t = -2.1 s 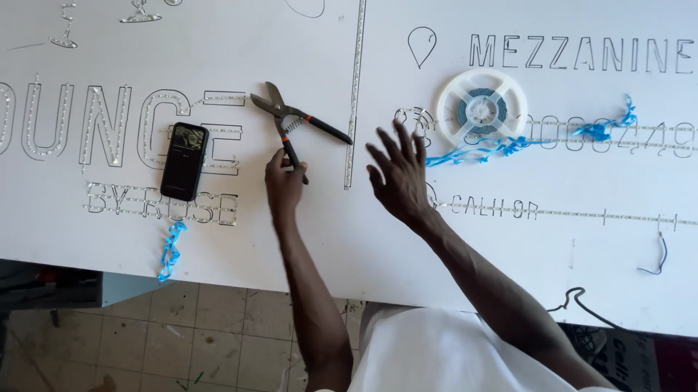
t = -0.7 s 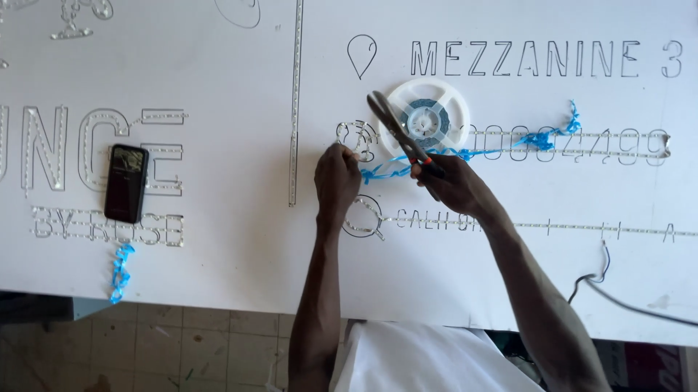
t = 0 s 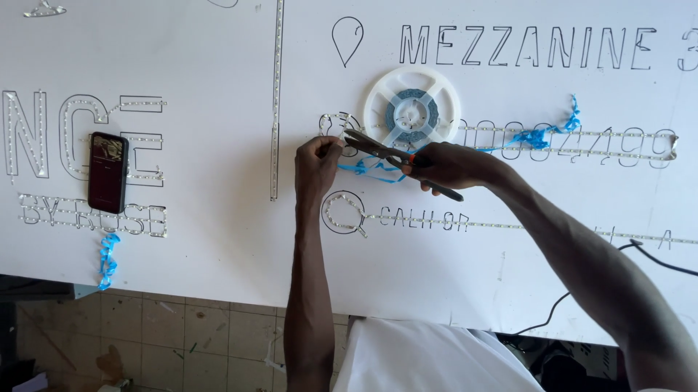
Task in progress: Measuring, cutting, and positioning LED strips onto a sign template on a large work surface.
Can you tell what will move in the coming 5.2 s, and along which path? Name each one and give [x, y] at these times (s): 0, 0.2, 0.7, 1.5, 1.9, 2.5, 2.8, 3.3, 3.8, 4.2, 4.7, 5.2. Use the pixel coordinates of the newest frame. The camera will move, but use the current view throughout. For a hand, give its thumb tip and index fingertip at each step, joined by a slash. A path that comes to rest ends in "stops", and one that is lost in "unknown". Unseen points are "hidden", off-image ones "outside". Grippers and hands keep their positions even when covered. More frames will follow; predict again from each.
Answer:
metal snips with black and orange handles: [397, 160] [399, 159] [394, 159] [391, 158] [392, 160] [408, 161] [425, 155] [407, 186] [338, 192] [230, 188] [247, 202] [247, 202]
loose length of LED strip with blue backing: [345, 144] [343, 138] [341, 137] [342, 136] [341, 136] [344, 151] [349, 150] [339, 184] [363, 186] [359, 181] [347, 194] [341, 183]
left hand: [339, 146]/[340, 141] [338, 141]/[341, 138] [336, 140]/[340, 138] [336, 141]/[341, 138] [336, 141]/[341, 138] [335, 128]/[328, 127] [346, 135]/[331, 124] [321, 183]/[311, 160] [353, 202]/[344, 185] [355, 203]/[347, 196] [349, 198]/[347, 183] [305, 172]/[287, 158]
right hand: [405, 174]/[415, 186] [404, 168]/[417, 183] [402, 169]/[414, 184] [397, 171]/[408, 186] [398, 173]/[409, 185] [420, 185]/[418, 193] [423, 187]/[425, 189] [401, 220]/[421, 192] [339, 228]/[352, 193] [240, 212]/[244, 172] [332, 202]/[332, 174] [378, 198]/[373, 191]

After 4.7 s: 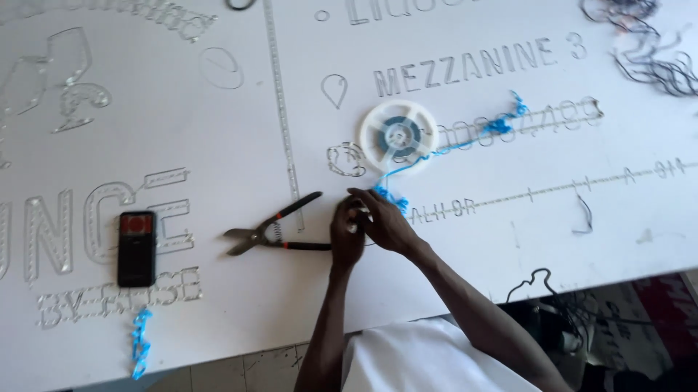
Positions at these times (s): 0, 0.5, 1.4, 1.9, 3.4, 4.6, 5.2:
white plastic LED strip reel: [399, 136] [399, 136] [414, 188] [379, 217] [254, 173] [217, 218] [291, 197]
loose length of LED strip with blue backing: [364, 207] [359, 192] [380, 216] [403, 196] [341, 196] [369, 183] [350, 220]
tangle of blue backing tape: [497, 126] [497, 126] [497, 126] [434, 180] [456, 181] [458, 190] [455, 202]
left hand: [366, 211]/[360, 199] [328, 190]/[310, 182] [390, 172]/[372, 153] [363, 196]/[363, 185] [252, 192]/[244, 187] [233, 225]/[221, 218] [292, 205]/[285, 196]
right hand: [353, 216]/[348, 192] [393, 197]/[387, 194] [449, 191]/[456, 163] [413, 175]/[411, 170] [412, 198]/[402, 207] [471, 139]/[462, 139] [354, 225]/[349, 239]

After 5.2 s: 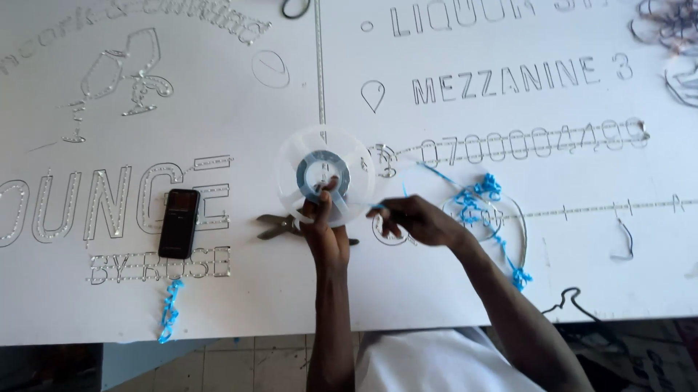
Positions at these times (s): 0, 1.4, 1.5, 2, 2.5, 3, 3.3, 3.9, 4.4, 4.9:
white plastic LED strip reel: [325, 176] [287, 153] stops
loose length of LED strip with blue backing: [377, 205] [360, 184] [343, 163] [363, 181] [366, 179] [379, 194] [373, 207] [374, 203] [374, 191] [365, 188]
tangle of blue backing tape: [483, 192] [483, 192] [476, 191] [479, 182] [477, 219] [470, 198] [471, 182] stops
left hand: [325, 185]/[319, 177] [298, 165]/[301, 170] [228, 160]/[233, 171] [389, 195]/[390, 180] [262, 180]/[254, 178] [369, 194]/[369, 199] [383, 216]/[374, 189] [383, 214]/[383, 216] [388, 216]/[391, 215] [377, 225]/[382, 221]
right hand: [381, 209]/[375, 223] [431, 184]/[433, 190] [464, 171]/[467, 181] [389, 193]/[388, 198] [426, 180]/[423, 187] [406, 186]/[406, 189] [397, 204]/[391, 206] [421, 214]/[419, 218] [403, 216]/[402, 218] [389, 221]/[390, 223]

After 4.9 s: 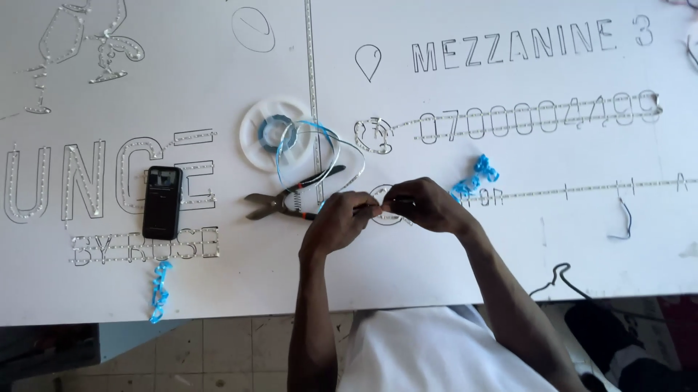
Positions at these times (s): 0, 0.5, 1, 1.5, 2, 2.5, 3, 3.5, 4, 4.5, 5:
loose length of LED strip with blue backing: [363, 174] [378, 192] [368, 176] [343, 171] [349, 152] [362, 177] [354, 159] [388, 178] [405, 167] [434, 173] [547, 256]
left hand: [375, 214]/[381, 210] [374, 198]/[366, 170] [376, 196]/[383, 195] [284, 170]/[289, 170] [361, 178]/[365, 174] [388, 185]/[395, 188] [219, 161]/[218, 156] [373, 181]/[373, 164] [457, 183]/[467, 179] [532, 147]/[525, 143] [520, 177]/[515, 170]
right hand: [388, 210]/[389, 212] [400, 199]/[400, 203] [404, 197]/[402, 198] [486, 170]/[489, 164] [414, 184]/[410, 166] [392, 198]/[390, 196] [536, 160]/[531, 158] [446, 165]/[441, 159] [457, 193]/[447, 189] [519, 163]/[508, 154] outside

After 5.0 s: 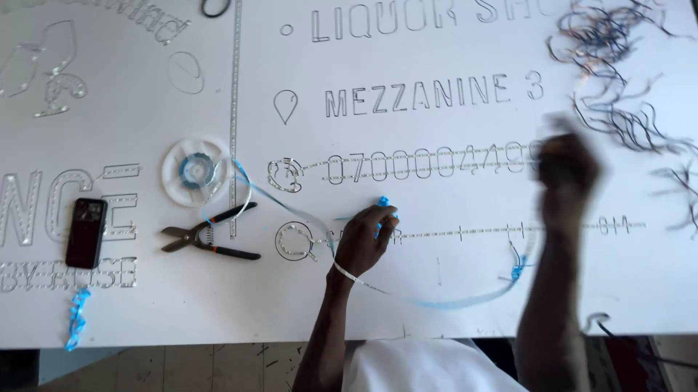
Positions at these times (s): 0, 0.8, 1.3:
loose length of LED strip with blue backing: [409, 301] [349, 219] [310, 198]
left hand: [394, 222]/[395, 214] [334, 198]/[335, 194] [377, 142]/[377, 143]
right hand: [555, 158]/[548, 165] [464, 137]/[457, 127] [385, 147]/[383, 135]

